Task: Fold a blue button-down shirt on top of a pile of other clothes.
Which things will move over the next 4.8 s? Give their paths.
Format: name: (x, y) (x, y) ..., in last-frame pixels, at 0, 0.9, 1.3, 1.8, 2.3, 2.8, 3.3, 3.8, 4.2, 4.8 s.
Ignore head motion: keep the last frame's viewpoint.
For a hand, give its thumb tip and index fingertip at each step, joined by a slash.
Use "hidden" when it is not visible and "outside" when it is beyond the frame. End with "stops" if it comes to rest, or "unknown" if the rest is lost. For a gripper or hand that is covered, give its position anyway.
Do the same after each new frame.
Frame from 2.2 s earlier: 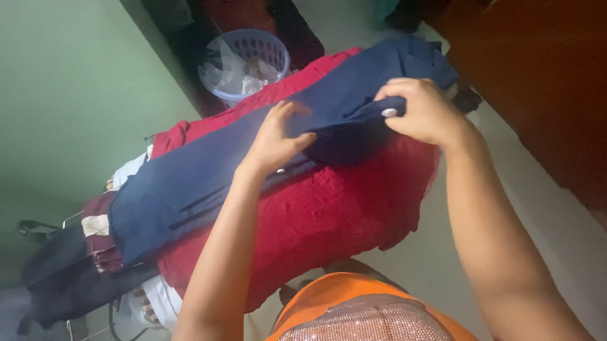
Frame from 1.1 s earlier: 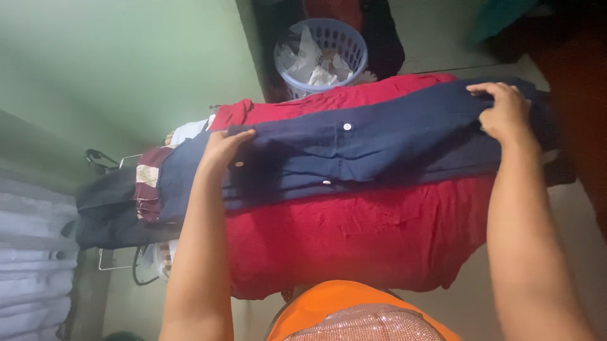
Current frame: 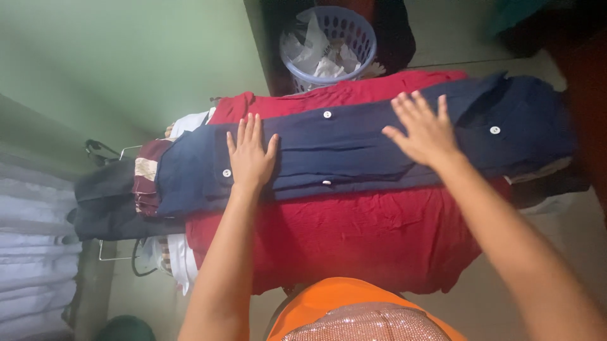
navy blue buttoned garment: (356, 150) (357, 146) (357, 146) (357, 146) (357, 146) (357, 146) (357, 146) (357, 146) (357, 146) (333, 140)
left hand: (276, 138)/(255, 114) (274, 139)/(253, 114) (297, 136)/(288, 112) (249, 135)/(223, 118) (319, 133)/(311, 105) (277, 139)/(263, 114) (342, 140)/(329, 111) (342, 138)/(329, 109) (343, 136)/(332, 106) (452, 83)/(464, 60)
right hand: (382, 133)/(393, 99) (392, 114)/(414, 86) (392, 114)/(416, 88) (394, 116)/(417, 90) (397, 114)/(420, 89) (399, 112)/(420, 83) (374, 156)/(381, 126) (396, 132)/(402, 98) (454, 94)/(472, 66) (528, 113)/(550, 104)

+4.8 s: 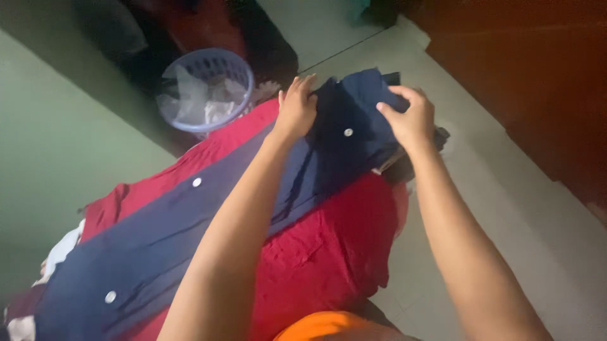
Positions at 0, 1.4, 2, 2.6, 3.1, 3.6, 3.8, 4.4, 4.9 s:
navy blue buttoned garment: (232, 194) (239, 198) (211, 215) (211, 215) (211, 215) (211, 215) (178, 245) (164, 249) (190, 235)
left hand: (311, 100)/(310, 76) (345, 128)/(310, 100) (272, 155)/(243, 119) (170, 222)/(132, 215) (127, 232)/(98, 226) (83, 259)/(50, 261) (44, 303)/(42, 300) (92, 312)/(98, 318) (132, 257)/(126, 240)
right hand: (379, 106)/(393, 90) (354, 89)/(361, 69) (319, 125)/(329, 87) (165, 231)/(158, 200) (166, 240)/(160, 203) (168, 243)/(160, 206) (164, 237)/(155, 201) (113, 299)/(96, 267) (138, 235)/(131, 240)

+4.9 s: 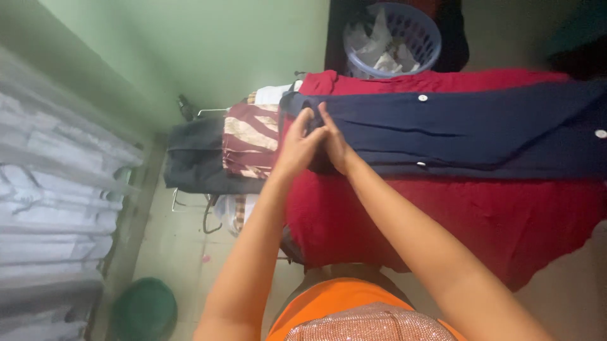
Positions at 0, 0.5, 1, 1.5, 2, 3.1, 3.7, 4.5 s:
navy blue buttoned garment: (432, 133) (460, 128) (477, 103) (569, 110) outside outside stops
left hand: (325, 129)/(318, 114) (358, 140)/(370, 127) (352, 106)/(344, 86) (476, 127)/(475, 90) (488, 147)/(488, 112) (448, 123)/(439, 93) stops
right hand: (323, 117)/(306, 119) (373, 108)/(361, 117) (494, 73)/(458, 62) outside outside (466, 124)/(467, 96) (567, 79)/(578, 81) (568, 124)/(585, 99)

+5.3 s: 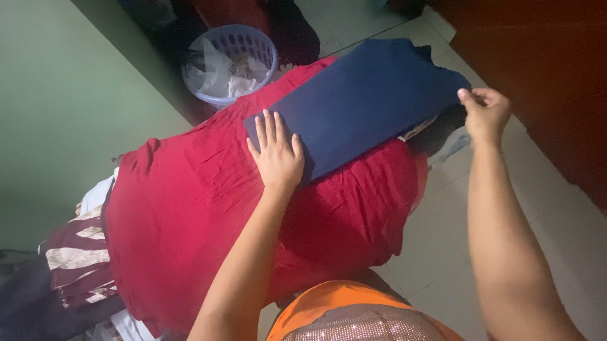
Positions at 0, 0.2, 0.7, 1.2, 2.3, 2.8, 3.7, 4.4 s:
navy blue buttoned garment: (353, 107) (350, 104) (350, 104) (350, 104) (350, 104) (345, 106) (255, 130) (215, 202)
left hand: (295, 137)/(274, 114) (295, 136)/(273, 112) (296, 134)/(275, 110) (282, 145)/(260, 125) (276, 128)/(247, 108) (270, 134)/(262, 149) (179, 206)/(219, 176) (148, 251)/(156, 226)
right hand: (458, 92)/(466, 92) (454, 85)/(465, 78) (389, 98)/(398, 62) (282, 138)/(269, 116) (334, 93)/(331, 67) (403, 86)/(404, 89) (360, 77)/(320, 77) (310, 109)/(307, 87)

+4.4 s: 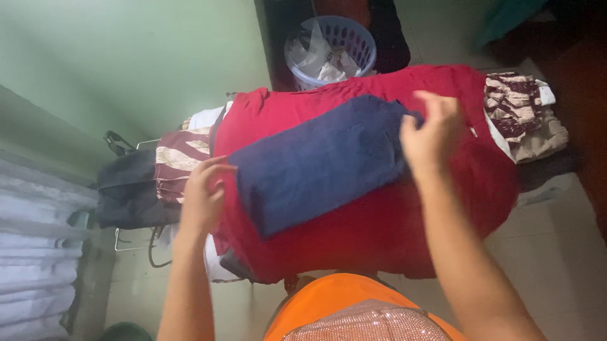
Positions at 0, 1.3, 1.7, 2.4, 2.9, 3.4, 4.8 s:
navy blue buttoned garment: (321, 164) (329, 163) (329, 163) (329, 163) (329, 163) (329, 171) (304, 184)
left hand: (219, 187)/(234, 168) (257, 172)/(233, 151) (296, 180)/(281, 151) (291, 178)/(280, 150) (277, 174)/(261, 152) (219, 200)/(219, 201) (235, 212)/(224, 194)
right hand: (412, 116)/(420, 94) (323, 138)/(330, 109) (301, 183)/(297, 153) (328, 154)/(322, 132) (335, 151)/(337, 121) (407, 134)/(415, 120) (363, 161)/(365, 146)

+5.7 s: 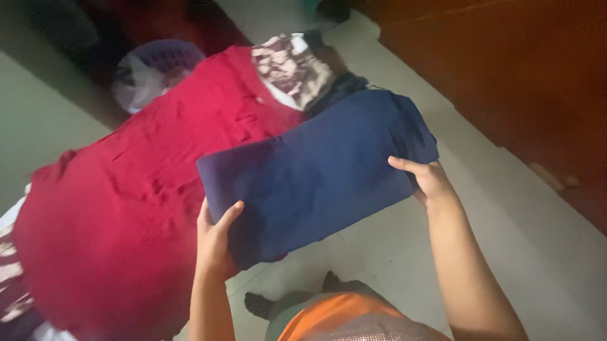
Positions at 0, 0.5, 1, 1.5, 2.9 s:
navy blue buttoned garment: (318, 175) (522, 128) (585, 40) outside outside
left hand: (241, 203)/(230, 188) (359, 156)/(349, 139) (430, 86)/(414, 78) (439, 37)/(421, 35) outside
right hand: (392, 162)/(392, 138) (512, 167)/(512, 152) (561, 115)/(556, 108) (557, 64)/(558, 64) outside

